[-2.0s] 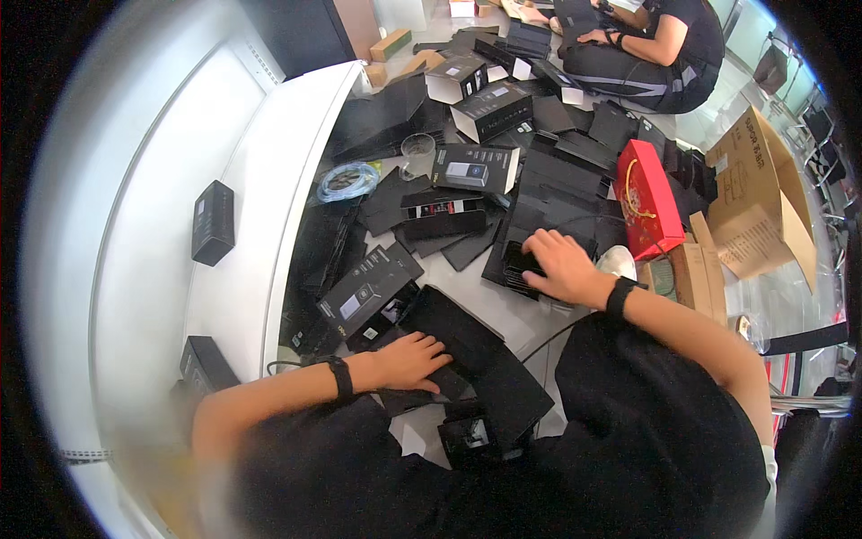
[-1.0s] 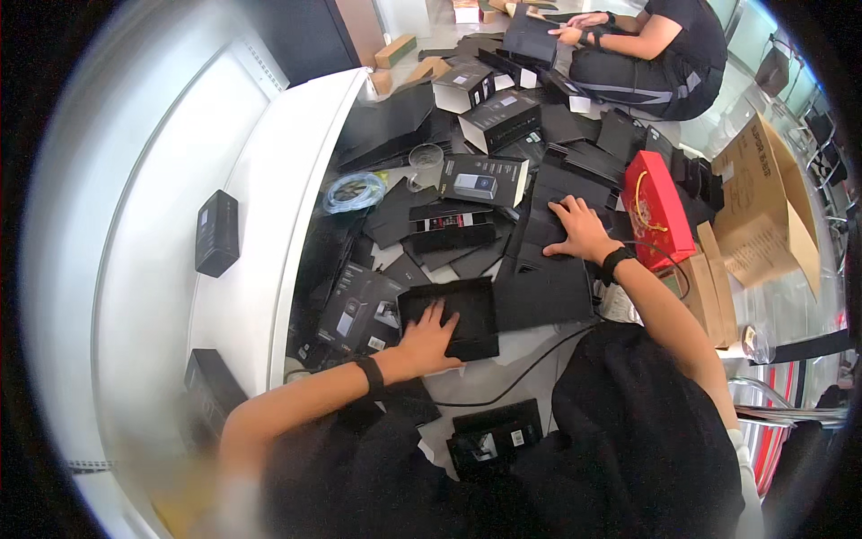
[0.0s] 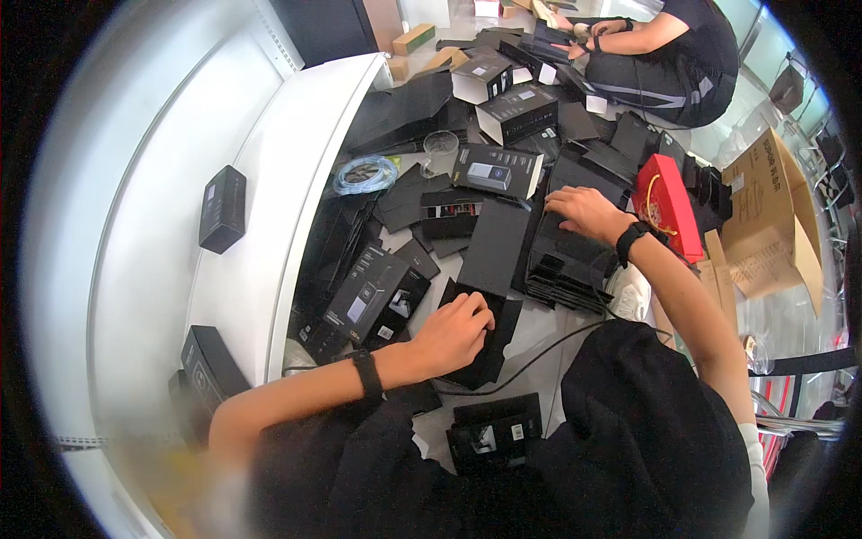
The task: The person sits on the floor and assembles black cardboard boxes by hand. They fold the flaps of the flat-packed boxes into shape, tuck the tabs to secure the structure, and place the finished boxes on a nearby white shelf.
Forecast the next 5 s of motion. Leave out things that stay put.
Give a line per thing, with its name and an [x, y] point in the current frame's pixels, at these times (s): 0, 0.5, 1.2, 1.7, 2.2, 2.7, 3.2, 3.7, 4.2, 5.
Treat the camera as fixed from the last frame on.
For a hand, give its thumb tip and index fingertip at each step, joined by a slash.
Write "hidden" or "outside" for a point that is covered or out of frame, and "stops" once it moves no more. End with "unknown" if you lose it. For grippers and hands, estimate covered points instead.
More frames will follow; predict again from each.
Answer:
black cardboard box with hinged printed lid: [474, 327] [479, 331] [462, 368] stops
black foldable cardboard insert: [576, 213] [585, 198] [448, 235] [451, 215] [456, 227] [449, 247] [453, 254] [440, 256] [417, 274] [423, 275]
left hand: [482, 333]/[486, 326] [488, 325]/[493, 306] [446, 269]/[439, 241] [418, 252]/[417, 230] [421, 248]/[410, 233] [392, 242]/[379, 231] [435, 256]/[395, 232] [434, 267]/[405, 234] [417, 276]/[428, 246] [393, 257]/[417, 261]
right hand: [562, 229]/[551, 210] [617, 153]/[623, 138] [485, 195]/[492, 156] [547, 172]/[529, 178] [521, 200]/[502, 201] [507, 210]/[488, 220] [486, 220]/[488, 214] [445, 253]/[458, 222] [436, 268]/[430, 223] [460, 270]/[478, 243]

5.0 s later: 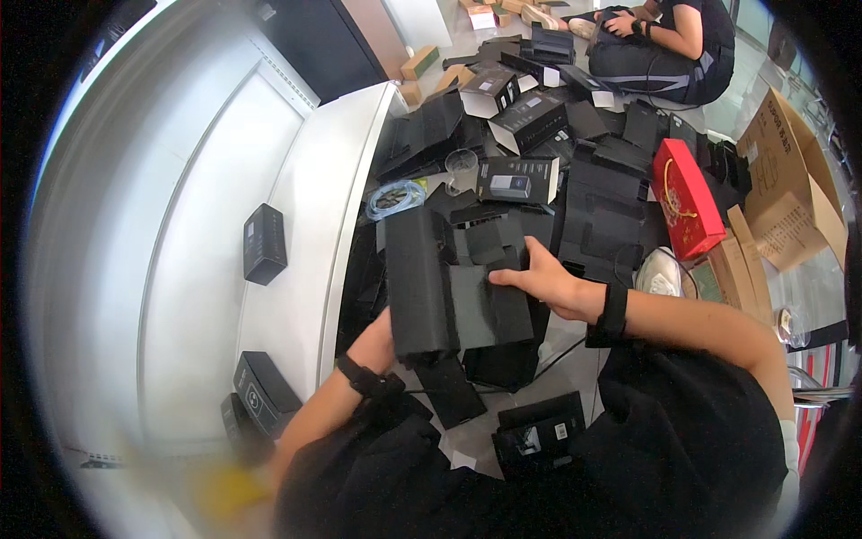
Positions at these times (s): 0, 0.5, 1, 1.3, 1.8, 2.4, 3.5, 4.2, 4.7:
black foldable cardboard insert: [455, 283] [487, 305] [513, 334] [510, 333] [507, 331] stops
left hand: [430, 271]/[453, 272] [461, 307]/[438, 284] [501, 326]/[489, 299] [502, 317]/[477, 292] [494, 317]/[481, 292] [488, 330]/[475, 281] [510, 341]/[489, 291] [497, 318]/[490, 284] [496, 314]/[488, 284]
right hand: [492, 277]/[508, 250] [510, 298]/[531, 256] [529, 312]/[550, 285] [532, 315]/[549, 294] [525, 317]/[548, 291] [524, 316]/[547, 289] [520, 321]/[543, 302] [543, 357]/[525, 322] [536, 344]/[527, 315]

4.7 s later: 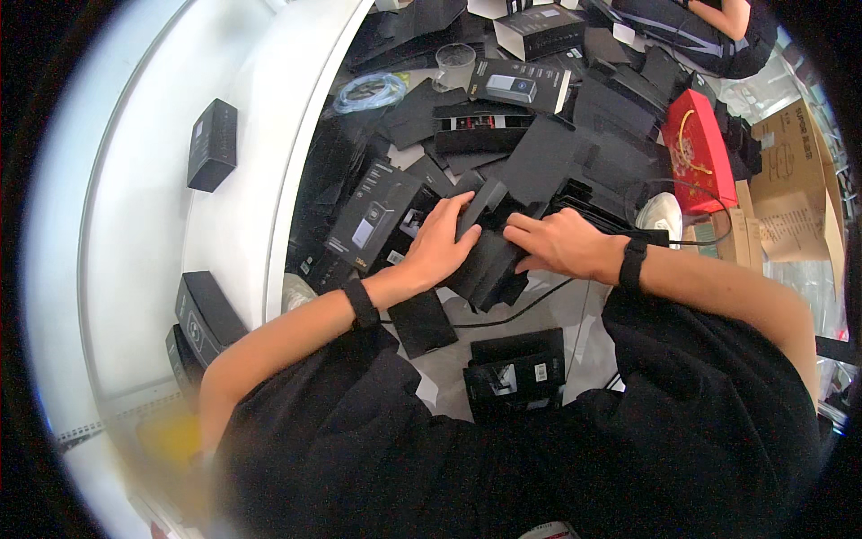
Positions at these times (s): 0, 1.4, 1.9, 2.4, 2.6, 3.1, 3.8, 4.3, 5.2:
black foldable cardboard insert: [486, 247] [464, 156] [471, 156] [474, 152] [480, 163] [480, 178] [489, 189] [499, 185] [502, 202]
left hand: [476, 230]/[469, 194] [488, 245]/[411, 104] [441, 203]/[397, 124] [416, 225]/[395, 127] [418, 239]/[396, 131] [458, 240]/[426, 136] [458, 188]/[445, 118] [469, 215]/[463, 133] [475, 220]/[474, 148]
right hand: [521, 271]/[513, 235] [531, 198]/[521, 162] [515, 207]/[515, 107] [543, 214]/[550, 83] [543, 224]/[544, 85] [523, 243]/[501, 117] [528, 239]/[497, 132] [533, 234]/[504, 134] [537, 253]/[489, 145]

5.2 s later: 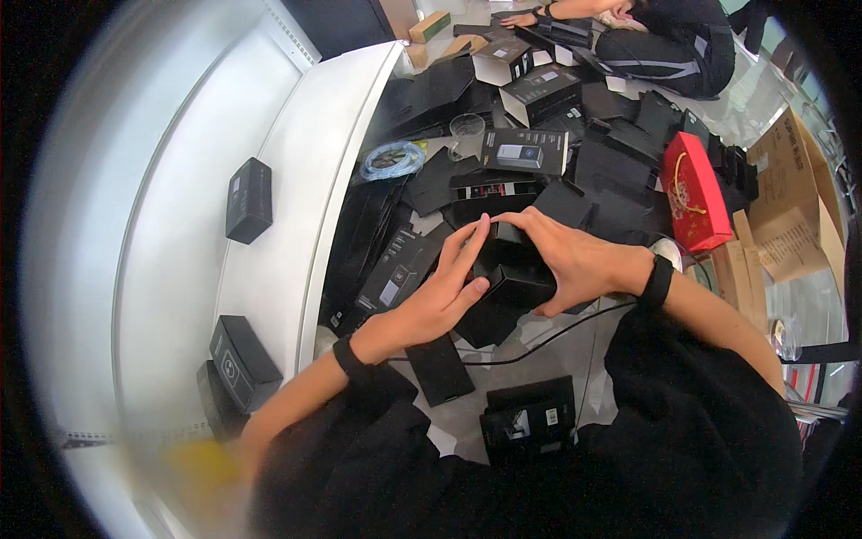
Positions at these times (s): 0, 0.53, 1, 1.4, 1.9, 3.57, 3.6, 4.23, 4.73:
black cardboard box with hinged printed lid: [494, 313] [494, 313] [494, 313] [494, 313] [483, 299] [495, 297] stops
black foldable cardboard insert: [512, 265] [491, 196] [474, 302] [479, 304] [477, 299] [489, 297] stops
left hand: [489, 282]/[487, 220] [457, 339]/[468, 320] [440, 338]/[453, 328] [434, 346]/[439, 336] [451, 333]/[444, 317] [458, 326]/[453, 317] stops
right hand: [544, 308]/[500, 217] [506, 261]/[503, 140] [519, 309]/[453, 284] [524, 306]/[461, 290] [505, 314]/[457, 271] [486, 308]/[482, 284] [486, 309]/[482, 285] [478, 330]/[473, 304] [469, 322]/[466, 307]

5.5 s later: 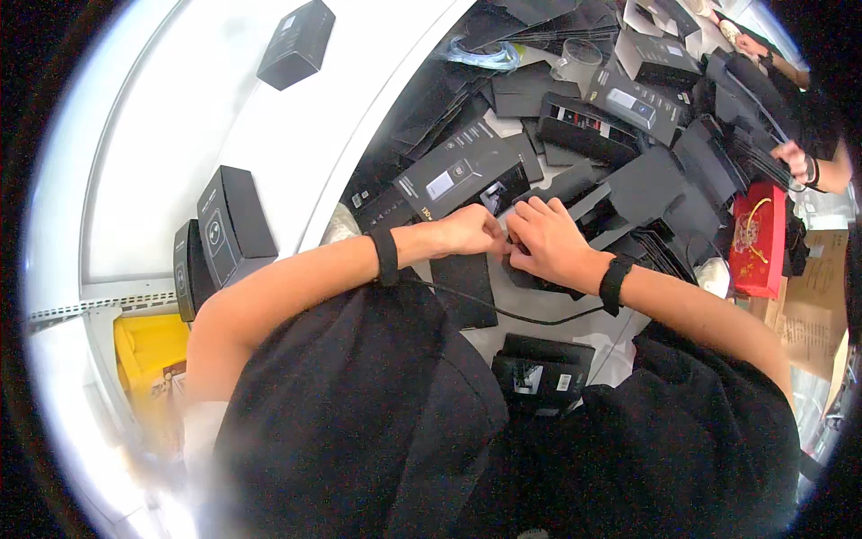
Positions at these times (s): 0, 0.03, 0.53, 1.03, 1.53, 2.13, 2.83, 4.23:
black cardboard box with hinged printed lid: [558, 229] [558, 229] [560, 234] [550, 234] [549, 232] [551, 242] [561, 246] [533, 274]
black foldable cardboard insert: [555, 226] [555, 226] [558, 230] [550, 230] [549, 230] [553, 240] [560, 245] [560, 245]
left hand: [503, 253]/[496, 252] [504, 253]/[497, 252] [505, 251]/[493, 253] [498, 250]/[489, 252] [497, 250]/[487, 252] [498, 256]/[483, 258] [533, 236]/[523, 190] [493, 252]/[502, 222]
right hand: [516, 254]/[517, 235] [517, 254]/[518, 235] [539, 266]/[521, 223] [541, 263]/[532, 209] [568, 259]/[573, 205] [565, 277]/[568, 222] [665, 225]/[677, 191] [574, 290]/[559, 270]

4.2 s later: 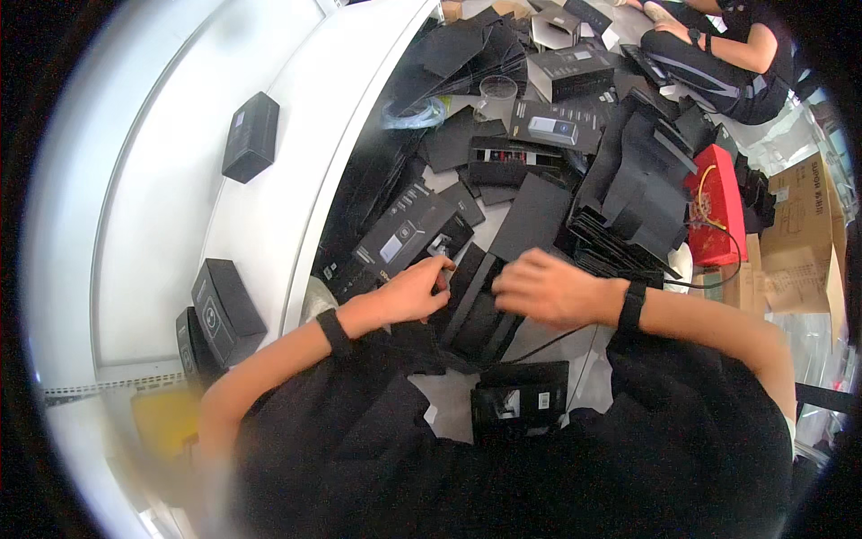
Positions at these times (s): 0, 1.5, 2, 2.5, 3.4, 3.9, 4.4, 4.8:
black cardboard box with hinged printed lid: [482, 310] [480, 272] stops
black foldable cardboard insert: [481, 309] [482, 272] [483, 265] hidden hidden hidden hidden hidden
left hand: [441, 300]/[443, 272] [469, 311]/[465, 252] [467, 316]/[466, 259] [472, 315]/[490, 269] [466, 317]/[487, 280] [456, 315]/[467, 281] [462, 322]/[459, 271] [466, 321]/[470, 272]
right hand: [516, 314]/[496, 301] [511, 311]/[508, 265] [505, 307]/[498, 263] [510, 294]/[492, 259] [503, 268]/[463, 245] [500, 320]/[469, 283] [509, 320]/[474, 286] [501, 319]/[475, 280]

